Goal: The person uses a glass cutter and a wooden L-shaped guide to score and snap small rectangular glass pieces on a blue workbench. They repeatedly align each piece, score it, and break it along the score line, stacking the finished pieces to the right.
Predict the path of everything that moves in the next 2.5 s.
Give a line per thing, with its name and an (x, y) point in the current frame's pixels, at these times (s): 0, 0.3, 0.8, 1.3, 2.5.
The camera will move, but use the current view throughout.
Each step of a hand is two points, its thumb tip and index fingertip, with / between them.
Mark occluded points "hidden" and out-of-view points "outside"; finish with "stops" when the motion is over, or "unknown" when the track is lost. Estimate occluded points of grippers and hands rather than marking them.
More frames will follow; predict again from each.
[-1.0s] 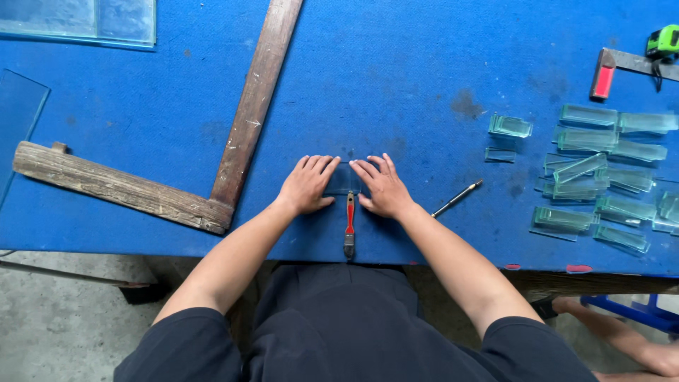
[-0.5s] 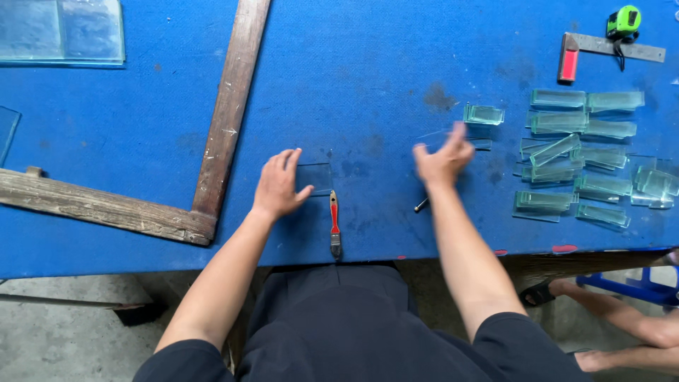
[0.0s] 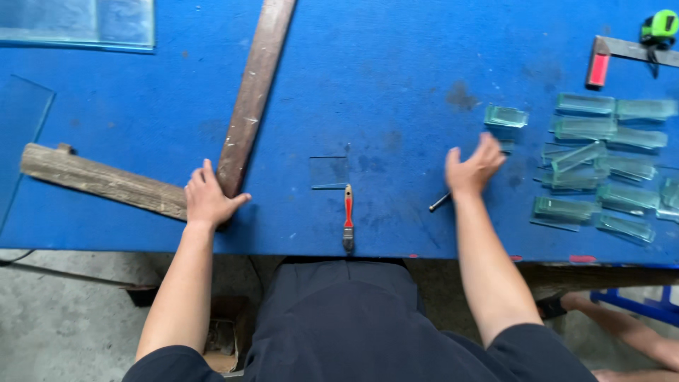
wooden L-shaped guide: (237, 149) (236, 153) (316, 159) (319, 168) (320, 170)
red-handled brush: (348, 219) (348, 219) (347, 224) (382, 194) (380, 198)
small rectangular glass piece: (329, 173) (325, 174) (335, 183) (335, 183) (335, 196)
left hand: (246, 198)/(205, 161) (236, 209)/(203, 166) (330, 218)/(297, 180) (331, 217)/(302, 180) (283, 240)/(299, 201)
right hand: (456, 152)/(482, 134) (334, 196)/(325, 155) (340, 196)/(356, 166) (379, 203)/(388, 177) (338, 213)/(335, 170)

